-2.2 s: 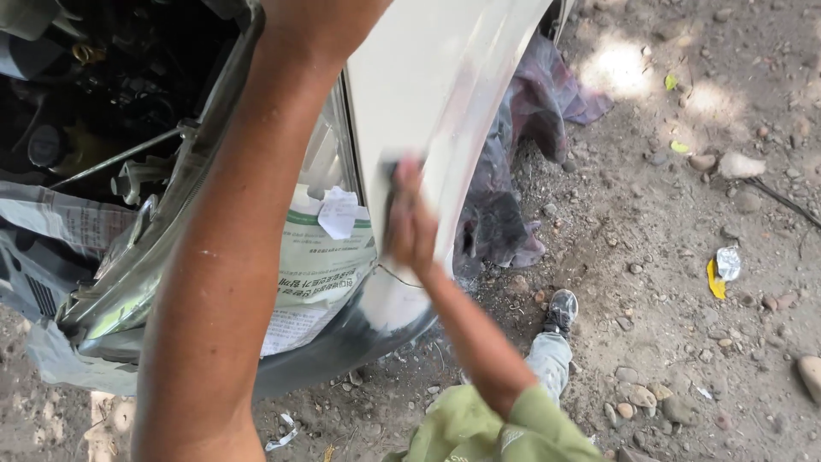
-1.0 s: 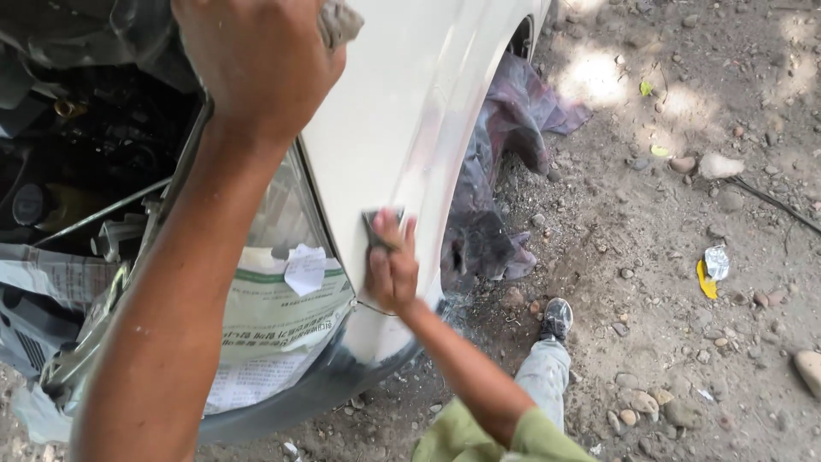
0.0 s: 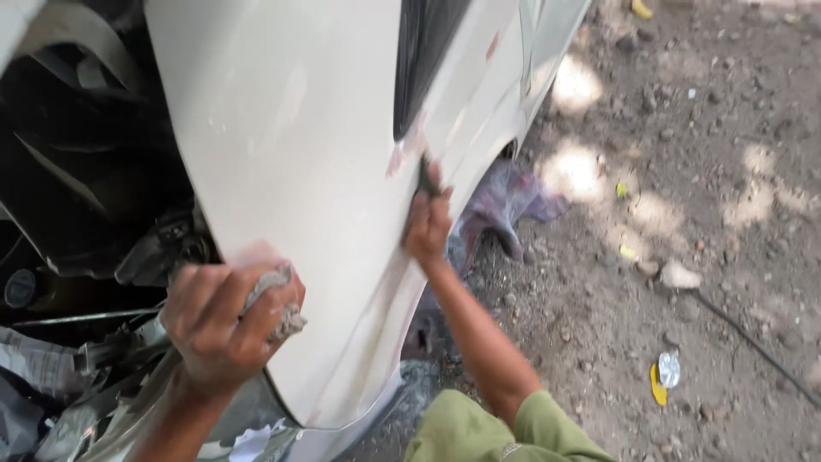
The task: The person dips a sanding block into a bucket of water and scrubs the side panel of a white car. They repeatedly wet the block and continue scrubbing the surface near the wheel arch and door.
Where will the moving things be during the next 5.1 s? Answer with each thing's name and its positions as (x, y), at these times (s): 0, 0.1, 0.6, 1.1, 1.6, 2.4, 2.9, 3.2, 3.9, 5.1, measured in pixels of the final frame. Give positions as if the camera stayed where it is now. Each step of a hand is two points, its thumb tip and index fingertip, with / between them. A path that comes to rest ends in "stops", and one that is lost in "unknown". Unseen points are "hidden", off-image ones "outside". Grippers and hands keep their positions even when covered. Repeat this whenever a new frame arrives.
dark sanding block: (427, 180) (454, 117) (477, 99) (507, 87) (421, 180) (422, 179) (471, 113) (457, 129) (430, 150) (444, 137)
crumpled gray rag: (277, 305) (278, 303) (290, 314) (295, 322) (324, 218) (416, 113) (348, 34) (347, 33) (302, 99) (309, 86)
left hand: (297, 270)/(274, 295) (292, 271)/(274, 296) (302, 276)/(292, 293) (307, 290)/(300, 310) (351, 200)/(323, 203) (392, 97)/(376, 113) (430, 49)/(406, 68) (430, 45)/(408, 60) (285, 92)/(288, 61) (281, 93)/(279, 61)
right hand: (421, 195)/(430, 167) (449, 134)/(462, 106) (479, 113)/(493, 71) (496, 107)/(506, 78) (429, 181)/(444, 142) (437, 193)/(442, 144) (459, 151)/(480, 103) (452, 157)/(467, 109) (441, 167)/(449, 115) (452, 165)/(460, 117)

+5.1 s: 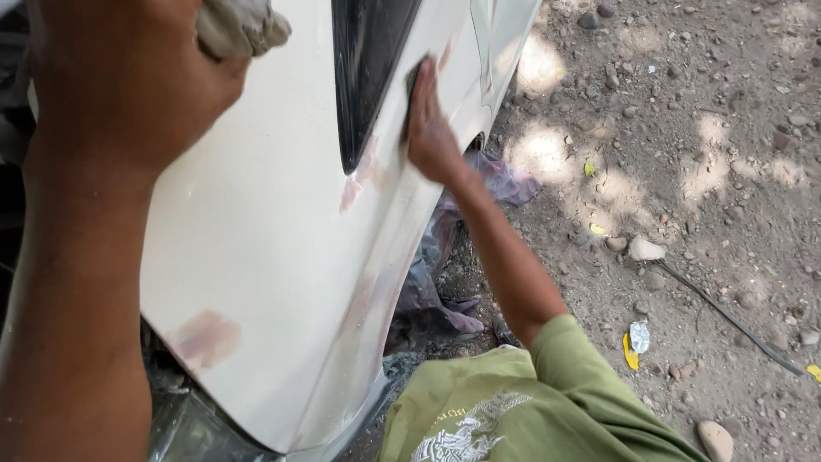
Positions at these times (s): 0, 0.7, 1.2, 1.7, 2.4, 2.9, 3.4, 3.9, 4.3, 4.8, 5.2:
dark sanding block: (412, 96) (400, 159) (433, 103) (386, 185) (416, 108) (460, 122) (380, 190) (442, 61) (463, 12) (446, 42) (444, 65)
crumpled gray rag: (240, 26) (232, 33) (250, 24) (238, 7) (188, 46) (170, 40) (166, 35) (204, 40) (190, 62) (181, 46) (180, 43)
left hand: (212, 37)/outside (210, 38)/(207, 14) (214, 42)/(200, 10) (204, 39)/outside (216, 39)/(210, 11) (187, 55)/(187, 18) (214, 56)/(200, 22) (214, 75)/(231, 41) (239, 83)/(231, 43) (234, 70)/(226, 30) (233, 70)/(226, 32)
right hand: (424, 126)/(425, 72) (411, 175)/(417, 125) (436, 130)/(446, 70) (396, 202)/(405, 151) (419, 97)/(428, 70) (461, 132)/(469, 121) (369, 197)/(391, 155) (432, 75)/(454, 35) (446, 43)/(456, 23) (436, 57)/(458, 23) (442, 95)/(439, 84)

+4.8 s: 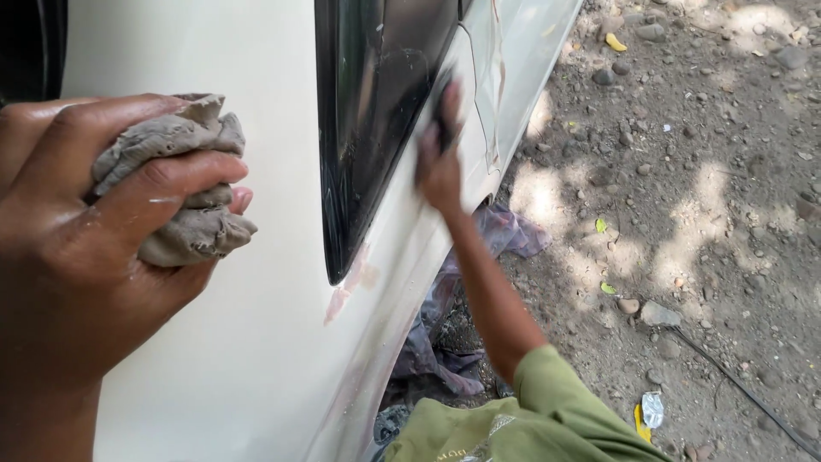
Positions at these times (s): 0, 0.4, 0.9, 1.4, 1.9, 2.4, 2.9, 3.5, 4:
dark sanding block: (443, 113) (441, 130) (428, 155) (458, 88) (424, 148) (386, 224) (398, 226) (416, 153) (379, 242)
crumpled gray rag: (180, 180) (179, 177) (190, 178) (190, 162) (198, 119) (208, 139) (235, 142) (228, 110) (237, 130)
left hand: (232, 191)/(225, 164) (231, 192)/(225, 166) (232, 188)/(229, 159) (219, 188)/(227, 166) (197, 168)/(218, 135) (216, 161)/(216, 132) (218, 156)/(204, 122) (224, 144)/(198, 136) (218, 153)/(212, 113)
right hand: (433, 128)/(455, 94) (438, 156)/(436, 148) (427, 157)/(451, 121) (443, 122)/(464, 93) (405, 190)/(429, 152) (373, 245)/(402, 204) (385, 240)/(417, 202) (396, 191)/(417, 166) (376, 245)/(401, 206)

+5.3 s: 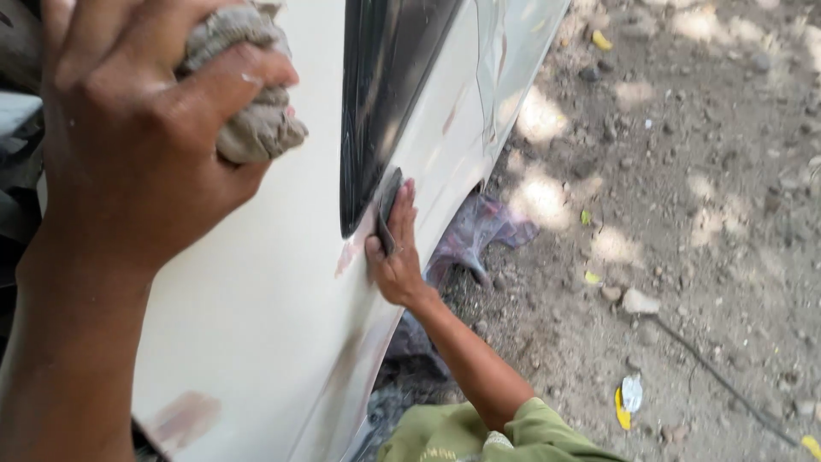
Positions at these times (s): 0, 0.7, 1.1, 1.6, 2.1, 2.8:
dark sanding block: (387, 210) (468, 79) (444, 124) (468, 65) (469, 110) (462, 109)
crumpled gray rag: (250, 87) (242, 99) (227, 126) (229, 130) (207, 141) (201, 138)
left hand: (235, 123)/(256, 100) (237, 134)/(257, 115) (250, 145)/(258, 119) (257, 151)/(258, 124) (246, 160)/(248, 124) (240, 156)/(240, 124)
right hand: (386, 203)/(419, 164) (443, 119)/(468, 91) (429, 145)/(459, 110) (451, 87)/(450, 94) (455, 120)/(473, 80) (451, 124)/(471, 87)

